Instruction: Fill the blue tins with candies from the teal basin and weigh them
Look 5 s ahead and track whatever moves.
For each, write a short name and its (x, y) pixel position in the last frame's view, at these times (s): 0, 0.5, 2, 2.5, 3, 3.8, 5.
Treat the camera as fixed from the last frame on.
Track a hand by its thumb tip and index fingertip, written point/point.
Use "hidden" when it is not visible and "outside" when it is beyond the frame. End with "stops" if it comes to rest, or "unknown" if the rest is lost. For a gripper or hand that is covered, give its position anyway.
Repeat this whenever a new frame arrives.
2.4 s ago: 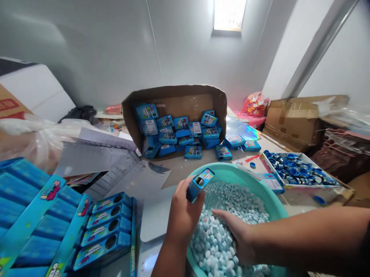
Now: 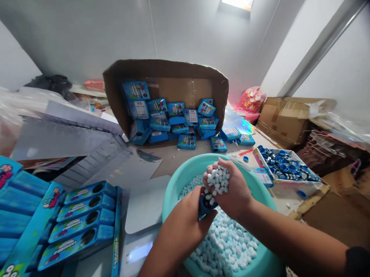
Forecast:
blue candy tin: (206, 205) (205, 204) (203, 204) (204, 201) (203, 200) (203, 199) (189, 190)
handful of pale blue candies: (217, 180) (218, 182) (211, 189) (210, 188) (209, 191) hidden hidden
left hand: (213, 211)/(214, 196) (213, 207)/(212, 194) (209, 206)/(212, 182) (209, 204)/(208, 181) (208, 203)/(210, 188) (208, 202)/(205, 185) (201, 188)/(188, 179)
right hand: (218, 159)/(218, 167) (218, 160)/(216, 169) (216, 167)/(209, 177) (219, 163)/(202, 178) (231, 162)/(195, 191) (240, 162)/(197, 181) (202, 178)/(195, 176)

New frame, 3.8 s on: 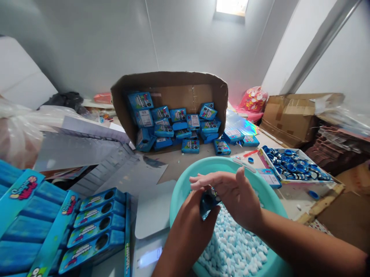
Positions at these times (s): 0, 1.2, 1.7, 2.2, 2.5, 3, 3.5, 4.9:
blue candy tin: (209, 202) (194, 194) (194, 195) (194, 196) (194, 196) (194, 197) (194, 198) (188, 188)
left hand: (213, 205)/(210, 188) (205, 191)/(193, 182) (205, 192)/(195, 183) (204, 193)/(196, 184) (203, 193)/(195, 184) (201, 195)/(196, 184) (202, 196)/(196, 184) (199, 189)/(183, 181)
right hand: (241, 165)/(200, 184) (206, 181)/(199, 179) (204, 186)/(198, 185) (203, 190)/(196, 189) (202, 190)/(196, 190) (201, 193)/(194, 189) (203, 194)/(197, 192) (208, 238)/(197, 198)

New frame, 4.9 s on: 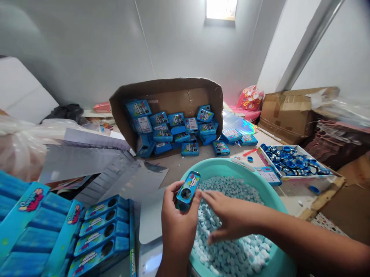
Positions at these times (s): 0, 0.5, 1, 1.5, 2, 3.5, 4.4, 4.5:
blue candy tin: (188, 191) (189, 190) (196, 191) (196, 193) (209, 206) (211, 204) (204, 196) (204, 197)
handful of pale blue candies: hidden hidden hidden (218, 231) (216, 187) (217, 193) (212, 191) (211, 193)
left hand: (198, 191)/(183, 184) (199, 190)/(185, 182) (204, 192)/(191, 183) (204, 193)/(192, 184) (219, 210)/(216, 192) (221, 211)/(217, 190) (211, 201)/(202, 187) (211, 201)/(203, 187)
right hand: (210, 239)/(198, 200) (231, 266)/(205, 236) (230, 267)/(213, 240) (227, 242)/(213, 235) (209, 191)/(208, 187) (220, 169)/(211, 187) (216, 182)/(214, 188) (214, 185)/(212, 192)

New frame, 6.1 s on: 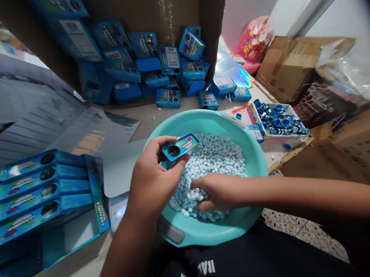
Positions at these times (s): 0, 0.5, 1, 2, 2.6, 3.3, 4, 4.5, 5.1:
blue candy tin: (179, 148) (186, 158) (190, 165) (188, 163) (187, 161) (192, 165) (175, 152) (174, 153) (175, 156)
handful of pale blue candies: (199, 195) (209, 146) (198, 137) (193, 156) (197, 154) (200, 163) (187, 141) (184, 143) (177, 150)
left hand: (187, 155)/(176, 139) (192, 163)/(189, 149) (201, 172)/(200, 157) (199, 168)/(194, 147) (196, 165)/(192, 151) (199, 172)/(198, 152) (185, 154)/(168, 140) (185, 153)/(166, 148) (186, 156)/(163, 158)
right hand: (200, 208)/(199, 200) (193, 156)/(196, 156) (185, 122)/(189, 124) (197, 126)/(194, 146) (201, 125)/(193, 151) (216, 123)/(193, 150) (192, 131)/(190, 133) (190, 139)/(187, 145) (185, 145)/(181, 152)

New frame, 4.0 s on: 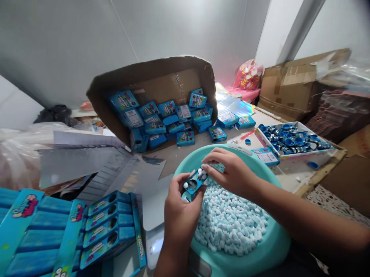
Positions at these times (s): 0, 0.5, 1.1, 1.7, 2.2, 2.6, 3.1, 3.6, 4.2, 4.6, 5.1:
blue candy tin: (195, 184) (194, 185) (195, 188) (194, 189) (193, 189) (192, 184) (136, 189) (143, 202) (143, 202) (145, 200) (144, 185)
handful of pale blue candies: (202, 175) (200, 176) (196, 182) hidden hidden hidden hidden hidden hidden hidden hidden
left hand: (203, 184)/(189, 175) (202, 184)/(188, 182) (203, 186)/(187, 190) (204, 187)/(190, 187) (203, 187)/(191, 187) (200, 186)/(183, 187) (140, 192)/(115, 209) (108, 206)/(92, 216) (99, 211)/(73, 221) (153, 202)/(128, 184) (150, 195)/(138, 184)
right hand: (204, 167)/(203, 168) (204, 172)/(203, 177) (201, 178)/(199, 184) (198, 184)/(194, 187) (198, 187)/(196, 189) (202, 175)/(198, 176) (208, 221)/(198, 204) (223, 227)/(213, 222) (222, 221)/(216, 222) (225, 223)/(217, 221) (225, 225)/(216, 223)

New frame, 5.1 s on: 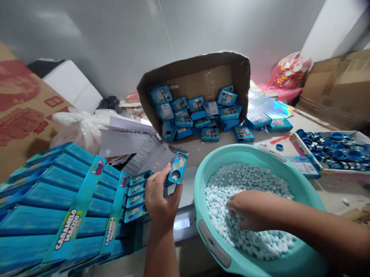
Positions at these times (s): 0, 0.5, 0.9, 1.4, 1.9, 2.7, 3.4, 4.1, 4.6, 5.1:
blue candy tin: (177, 168) (183, 176) (190, 174) (196, 176) (208, 176) (246, 133) (249, 135) (219, 165) (218, 175) (236, 156)
left hand: (179, 179)/(172, 167) (184, 183)/(179, 176) (190, 187)/(200, 178) (199, 195)/(210, 191) (197, 187)/(200, 184) (194, 185)/(204, 180) (195, 185)/(203, 179) (199, 182)/(201, 174) stops
right hand: (247, 224)/(236, 220) (242, 221)/(238, 219) (242, 222)/(236, 217) (221, 168)/(212, 183) (220, 180)/(214, 180) (258, 155)/(261, 138) (260, 161)/(267, 141) (229, 171)/(223, 162) (230, 188)/(222, 176) (237, 166)/(243, 151)

